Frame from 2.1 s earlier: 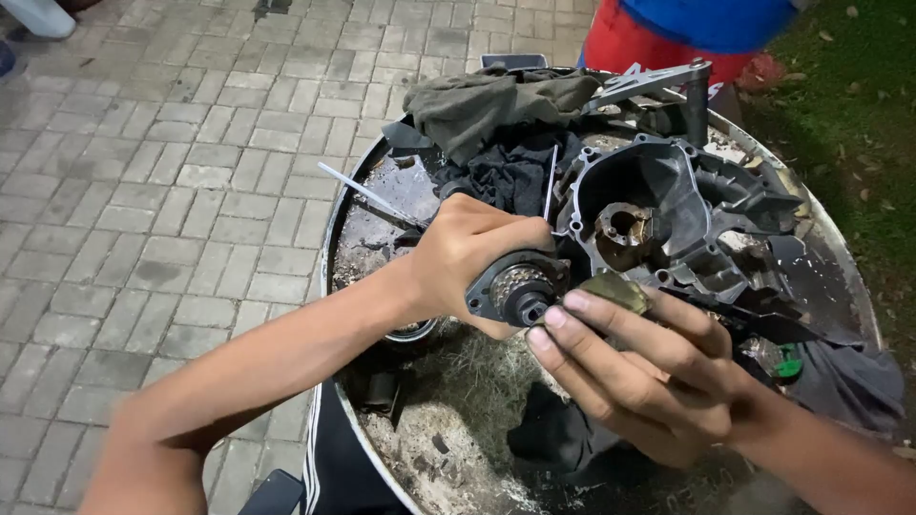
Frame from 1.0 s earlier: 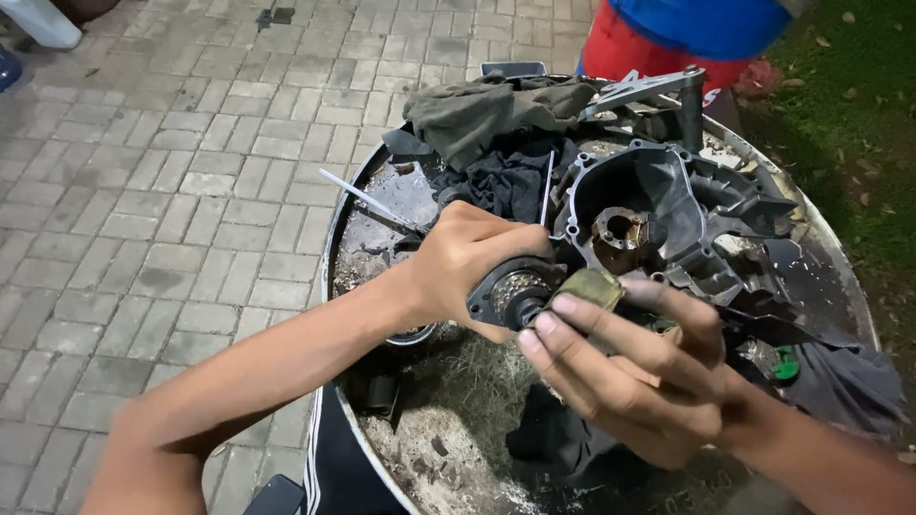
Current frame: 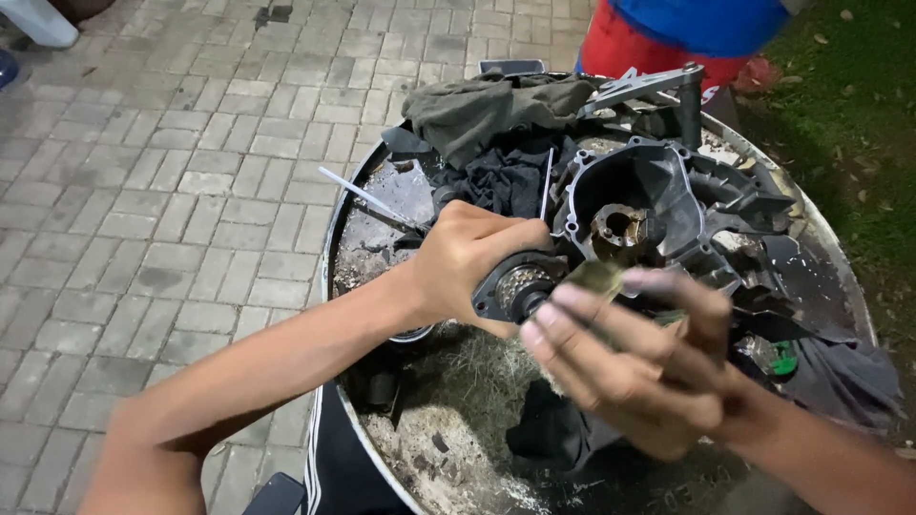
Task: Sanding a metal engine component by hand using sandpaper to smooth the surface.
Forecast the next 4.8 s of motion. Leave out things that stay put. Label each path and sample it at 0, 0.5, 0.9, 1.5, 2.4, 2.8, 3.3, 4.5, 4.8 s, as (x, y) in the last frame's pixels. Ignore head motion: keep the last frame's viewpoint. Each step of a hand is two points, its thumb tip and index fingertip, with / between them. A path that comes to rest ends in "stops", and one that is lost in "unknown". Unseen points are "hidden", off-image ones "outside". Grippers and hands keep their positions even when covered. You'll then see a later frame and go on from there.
folded olive sandpaper: (590, 288) (596, 281) (583, 297) (604, 264) (582, 293) (606, 270) (602, 276) (576, 295) (575, 273)
right hand: (527, 328)/(529, 350) (534, 325)/(535, 336) (523, 332)/(536, 347) (553, 325)/(536, 311) (520, 339)/(522, 355) (562, 336)/(533, 322) (538, 320)/(534, 333) (529, 344)/(515, 338) (522, 324)/(528, 328)

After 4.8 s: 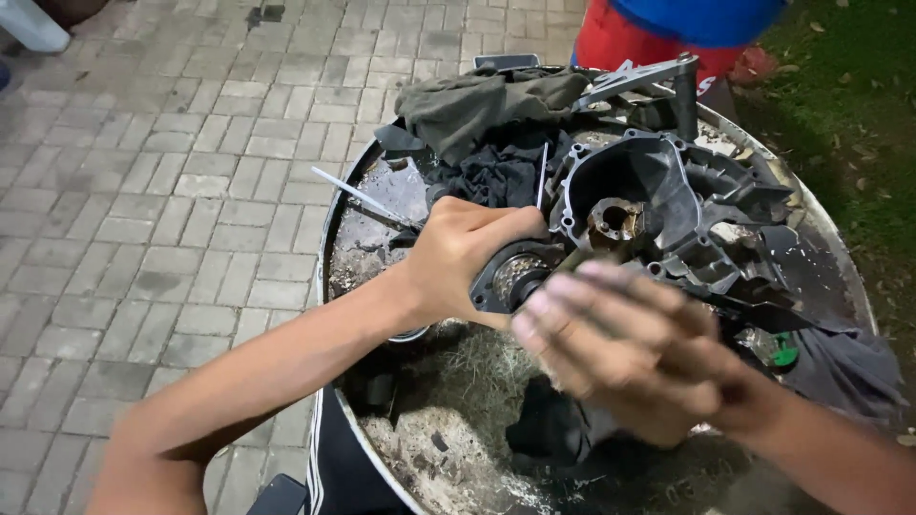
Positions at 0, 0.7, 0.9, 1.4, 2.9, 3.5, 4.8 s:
folded olive sandpaper: (570, 269) (549, 287) (570, 260) (559, 266) (533, 301) (548, 279) (547, 292)
left hand: (553, 316)/(531, 257) (548, 302)/(537, 239) (546, 302)/(542, 233) (557, 318)/(531, 248) (550, 310)/(529, 253) (533, 334)/(532, 241) (536, 340)/(537, 251)
right hand: (517, 322)/(523, 326) (506, 344)/(511, 349) (548, 305)/(537, 303) (546, 322)/(523, 316) (509, 346)/(518, 340) (512, 338)/(533, 321) (527, 319)/(545, 314)

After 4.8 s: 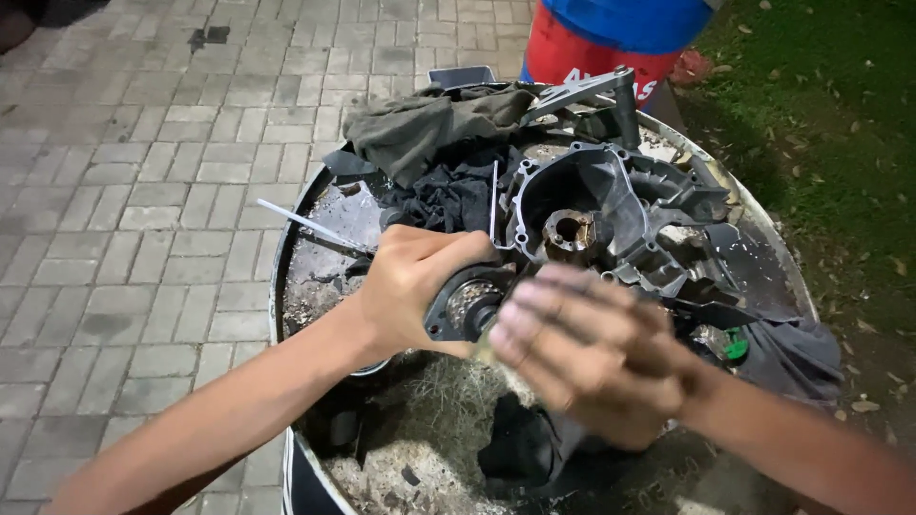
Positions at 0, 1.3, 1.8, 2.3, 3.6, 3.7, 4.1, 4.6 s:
dark metal flanged engine part: (471, 303) (554, 173) (525, 259) (510, 274) stops
folded olive sandpaper: (501, 318) (640, 160) (604, 234) (556, 258) (579, 241) (551, 269) (567, 249) (566, 254)
left hand: (492, 368)/(490, 274) (588, 216)/(578, 177) (554, 291)/(569, 240) (552, 314)/(571, 257) (552, 316)/(558, 269) (535, 309)/(564, 257) (550, 307)/(558, 258) (553, 310)/(564, 261)
right hand: (484, 346)/(499, 341) (629, 165)/(630, 144) (613, 238)/(613, 226) (560, 315)/(540, 291) (582, 299)/(554, 277) (541, 316)/(539, 306) (559, 302)/(550, 290) (552, 309)/(549, 292)

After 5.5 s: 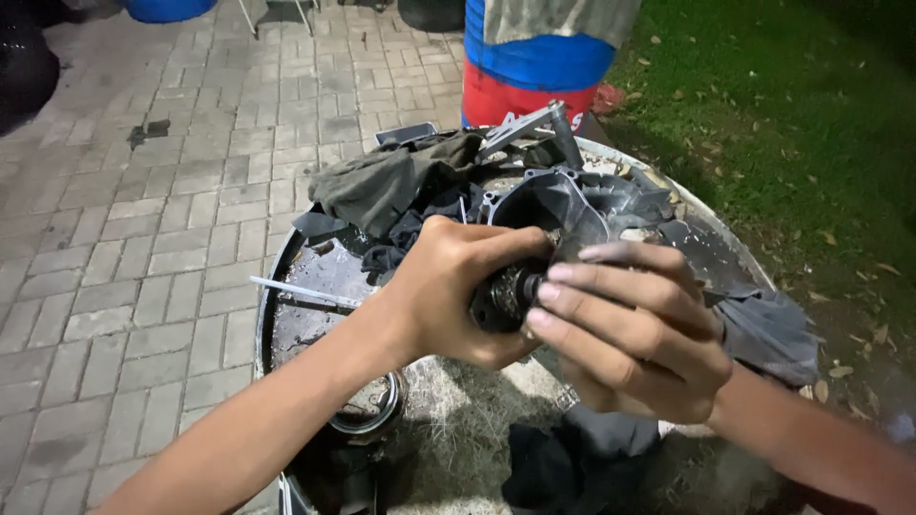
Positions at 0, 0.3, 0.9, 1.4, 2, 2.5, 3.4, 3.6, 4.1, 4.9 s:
folded olive sandpaper: (561, 265) (569, 255) (587, 249) (585, 242) (552, 291) (541, 284) (549, 267) (544, 283) (553, 270) (555, 270)
left hand: (529, 324)/(546, 274) (536, 326)/(551, 269) (549, 325)/(555, 275) (550, 318)/(553, 276) (526, 328)/(558, 258) (520, 327)/(555, 260) (534, 317)/(544, 267) (528, 309)/(554, 261) (538, 321)/(544, 254) (535, 316)/(552, 248)
right hand: (559, 341)/(536, 321) (545, 326)/(544, 326) (569, 324)/(558, 302) (567, 313)/(551, 300) (543, 369)/(528, 356) (531, 369)/(523, 354) (538, 334)/(531, 325) (546, 351)/(532, 341) (538, 335)/(534, 326) (557, 329)/(543, 320)

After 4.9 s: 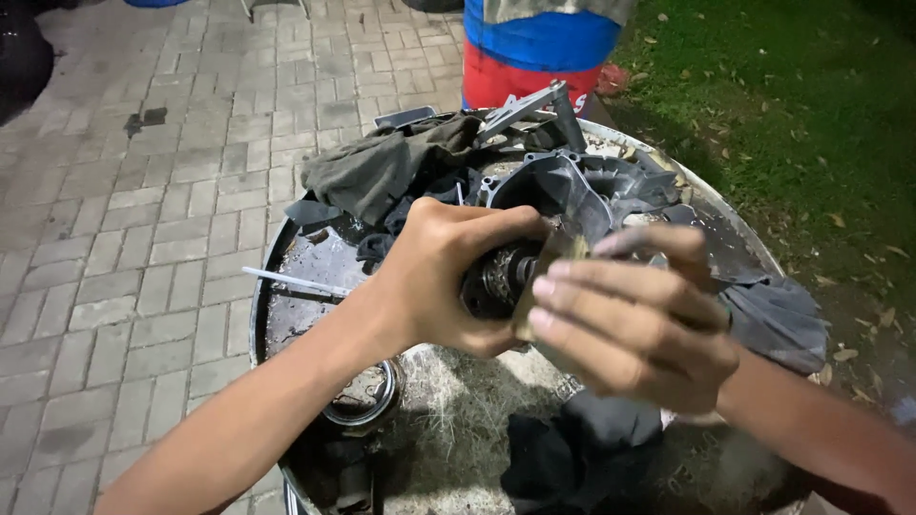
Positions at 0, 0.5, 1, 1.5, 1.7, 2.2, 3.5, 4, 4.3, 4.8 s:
folded olive sandpaper: (554, 260) (558, 260) (552, 275) (557, 273) (564, 248) (560, 244) (557, 241) (557, 245) (568, 233) (542, 264)
left hand: (534, 308)/(551, 236) (540, 314)/(543, 259) (523, 309)/(556, 240) (526, 306)/(558, 250) (533, 299)/(552, 238) (548, 306)/(546, 236) (535, 299)/(547, 225) (534, 301)/(547, 236) (537, 308)/(546, 243) (516, 309)/(550, 235)
right hand: (556, 322)/(541, 313) (547, 329)/(545, 324) (553, 348)/(535, 339) (537, 350)/(536, 354) (542, 318)/(545, 311) (557, 307)/(553, 296) (553, 301)/(549, 293) (534, 296)/(536, 292) (557, 298)/(544, 296) (541, 344)/(524, 325)

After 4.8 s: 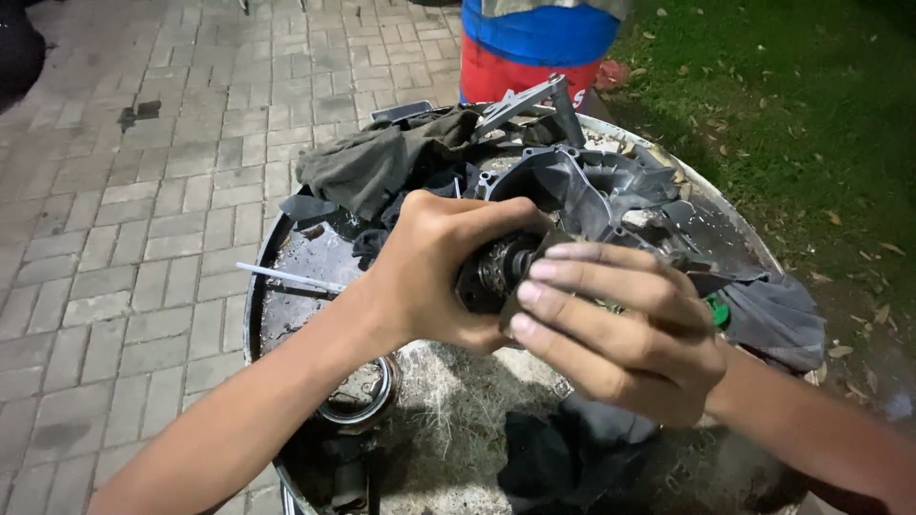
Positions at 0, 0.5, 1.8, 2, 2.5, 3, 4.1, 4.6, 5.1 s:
folded olive sandpaper: (541, 260) (534, 289) (537, 284) (559, 236) (552, 244) (554, 241) (559, 241) (559, 242) (615, 361)
left hand: (513, 306)/(548, 231) (531, 303)/(552, 238) (527, 309)/(553, 239) (549, 310)/(545, 253) (547, 306)/(541, 244) (554, 306)/(550, 247) (534, 307)/(554, 235) (540, 304)/(551, 250) (556, 296)/(563, 251)
right hand: (539, 342)/(522, 323) (531, 333)/(529, 321) (549, 334)/(538, 320) (568, 304)/(558, 279) (572, 283)/(555, 262) (568, 263)/(559, 251) (555, 299)/(550, 301) (557, 292)/(554, 298) (560, 298)/(573, 304)

